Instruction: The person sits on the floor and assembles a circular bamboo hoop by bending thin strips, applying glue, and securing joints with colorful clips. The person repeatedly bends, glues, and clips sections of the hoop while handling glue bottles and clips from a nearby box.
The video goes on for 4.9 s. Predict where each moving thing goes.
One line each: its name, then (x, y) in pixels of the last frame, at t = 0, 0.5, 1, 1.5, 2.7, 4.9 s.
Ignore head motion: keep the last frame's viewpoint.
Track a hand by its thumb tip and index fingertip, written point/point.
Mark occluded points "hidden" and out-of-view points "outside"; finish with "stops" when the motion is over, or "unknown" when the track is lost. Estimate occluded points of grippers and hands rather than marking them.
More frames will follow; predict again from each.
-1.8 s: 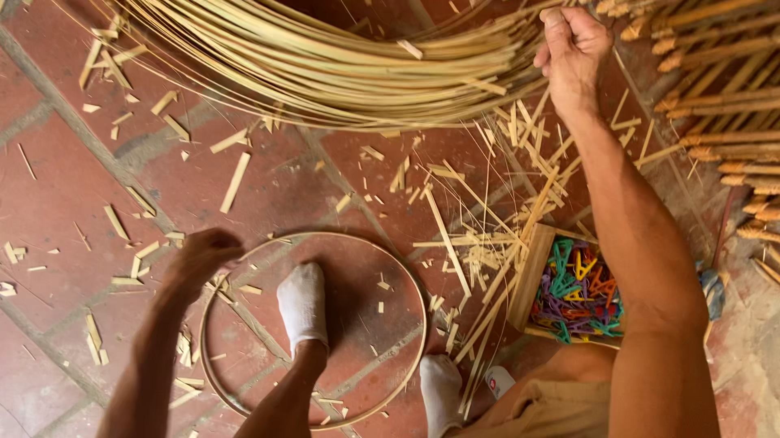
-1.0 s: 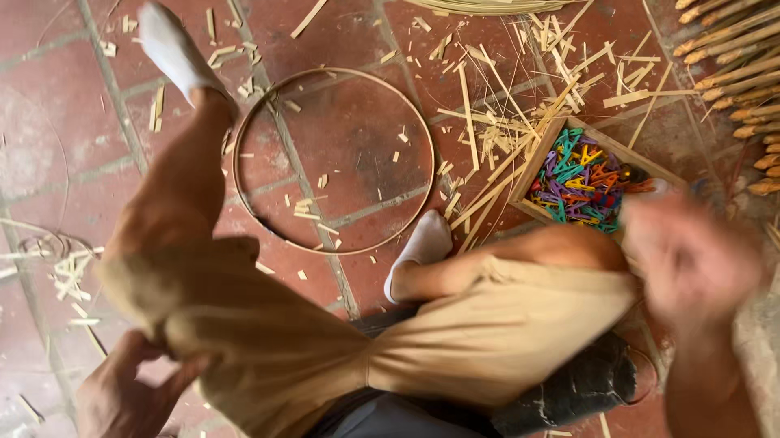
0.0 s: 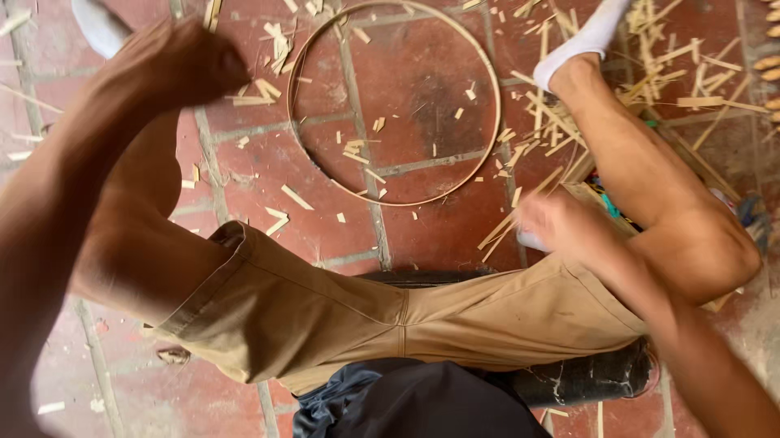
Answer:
bamboo hoop with dark taped joint: (394, 103) (371, 86) (391, 85) (383, 119) (395, 83) (395, 83)
long thin bamboo strip: hidden hidden hidden hidden outside (417, 200)
left hand: (230, 86)/(235, 96) (262, 95)/(256, 96) (282, 144)/(268, 97) (277, 130)/(272, 106) (331, 90)/(312, 79) (249, 53)/(252, 59)
right hand: (525, 232)/(531, 221) (474, 69)/(480, 55) (499, 93)/(501, 66) outside outside unknown

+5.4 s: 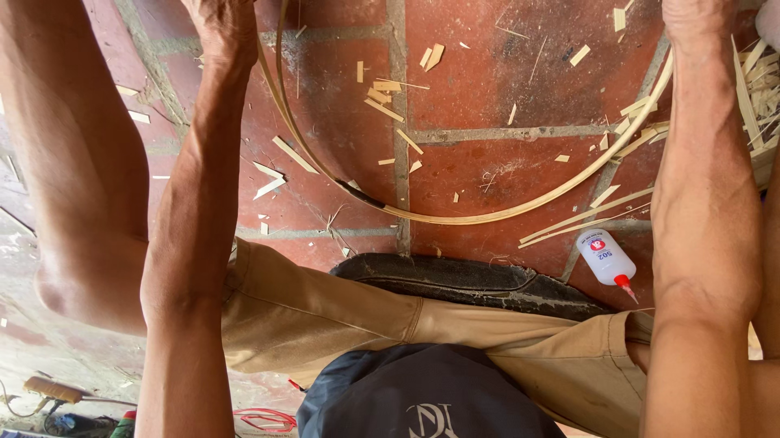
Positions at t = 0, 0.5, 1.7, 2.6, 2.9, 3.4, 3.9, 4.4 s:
long thin bamboo strip: (457, 220) (462, 235) (465, 222) (461, 154) (471, 238) outside outside outside
left hand: outside outside (440, 170)/(448, 163) outside (381, 103)/(399, 92) outside outside outside/(445, 433)

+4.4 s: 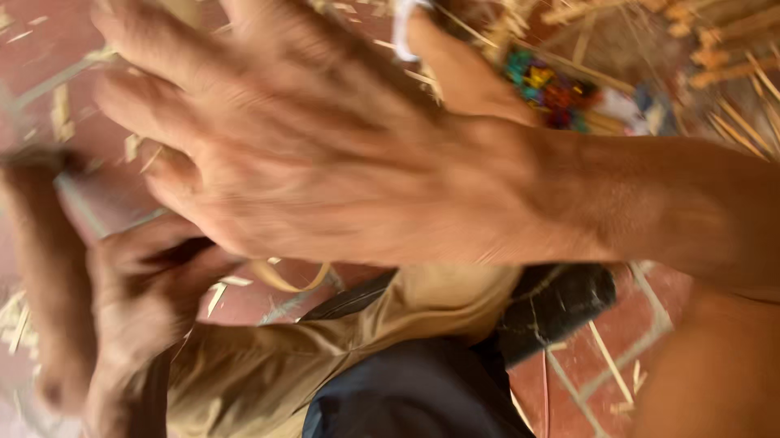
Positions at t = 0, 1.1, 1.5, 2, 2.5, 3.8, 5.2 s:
long thin bamboo strip: (286, 277) (247, 148) (241, 152) (246, 151) (256, 148) (283, 121) (287, 146)
white glue bottle with red nozzle: hidden (492, 106) (386, 157) (384, 154) (399, 141) (302, 112) (302, 112)
orange plastic clip: hidden hidden hidden hidden hidden (575, 108) (352, 233)
left hand: (234, 253)/(223, 241) (304, 243)/(282, 197) (303, 246)/(282, 191) (309, 242)/(289, 182) (315, 243)/(295, 189) (306, 250)/(289, 207) (334, 255)/(334, 219)
right hand: (411, 210)/(410, 210) (482, 121)/(504, 51) (387, 182)/(339, 134) (412, 178)/(350, 138) (401, 163)/(382, 108) (569, 112)/(592, 90) (375, 249)/(346, 217)

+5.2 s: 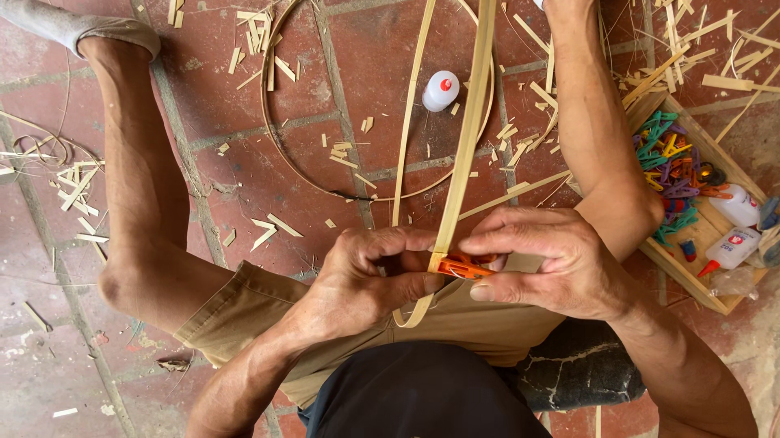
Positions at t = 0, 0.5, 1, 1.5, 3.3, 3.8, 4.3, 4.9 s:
long thin bamboo strip: (444, 146) (438, 118) (467, 136) (431, 131) hidden hidden (123, 111) hidden
orange plastic clip: (466, 266) (428, 259) (484, 276) (456, 283) hidden hidden hidden hidden
left hand: (441, 284)/(455, 244) (394, 273)/(404, 226) (440, 292)/(452, 263) (421, 297)/(423, 250) unknown
right hand: (483, 295)/(467, 247) (716, 178)/(713, 159) (663, 140)/(682, 149) (565, 193)/(558, 167) (497, 117)/(492, 110) (465, 128)/(463, 116) (496, 119)/(503, 104) (489, 109)/(487, 107)

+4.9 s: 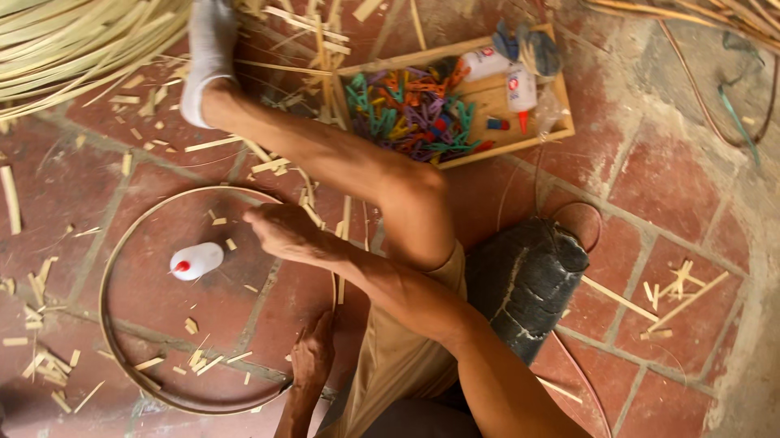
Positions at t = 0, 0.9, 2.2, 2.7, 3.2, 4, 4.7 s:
blue finger guard with red band: (497, 123) (497, 123) (212, 318) (246, 310) (209, 330) (245, 317) (243, 326)
red and blue striped finger guard: (439, 127) (439, 127) hidden (267, 296) (236, 323) (275, 311) (256, 319)
red finger guard: hidden hidden hidden hidden hidden (372, 149) (261, 297)
left hand: (324, 327)/(327, 313) (268, 320)/(276, 326) (233, 315)/(233, 306) (236, 311)/(252, 292) (218, 322)/(223, 311) (263, 306)/(261, 289) (271, 308)/(248, 299)
right hand: (262, 224)/(259, 225) (483, 75)/(480, 78) (433, 123)/(423, 114) (282, 292)/(285, 272) (437, 147)/(429, 134) (377, 142)/(374, 134) (268, 287)/(259, 288)

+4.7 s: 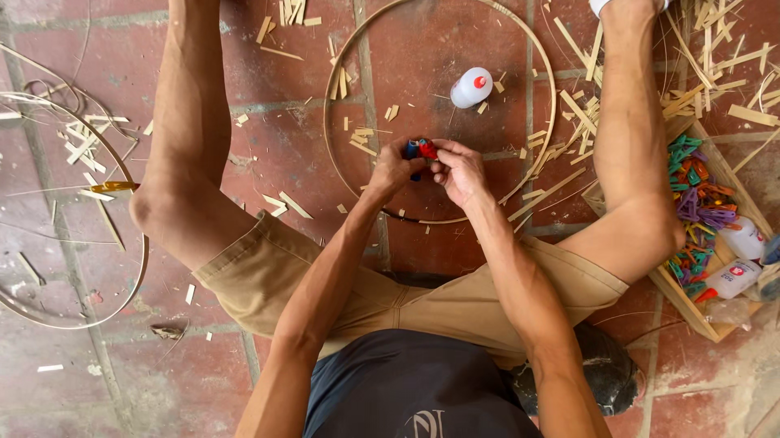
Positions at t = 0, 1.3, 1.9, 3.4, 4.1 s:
blue finger guard with red band: (411, 151) (382, 146) stops
red and blue striped finger guard: (417, 158) (437, 160) stops
red finger guard: (427, 148) (479, 190) (463, 202) (440, 203) (413, 203)
left hand: (421, 163)/(415, 136) (444, 195)/(445, 193) (453, 207)/(455, 191) (434, 203)/(451, 217) (408, 204)/(480, 166)
right hand: (442, 150)/(435, 142) (504, 185)/(507, 167) (480, 190)/(473, 182) (467, 193)/(462, 169) (476, 189)/(468, 158)

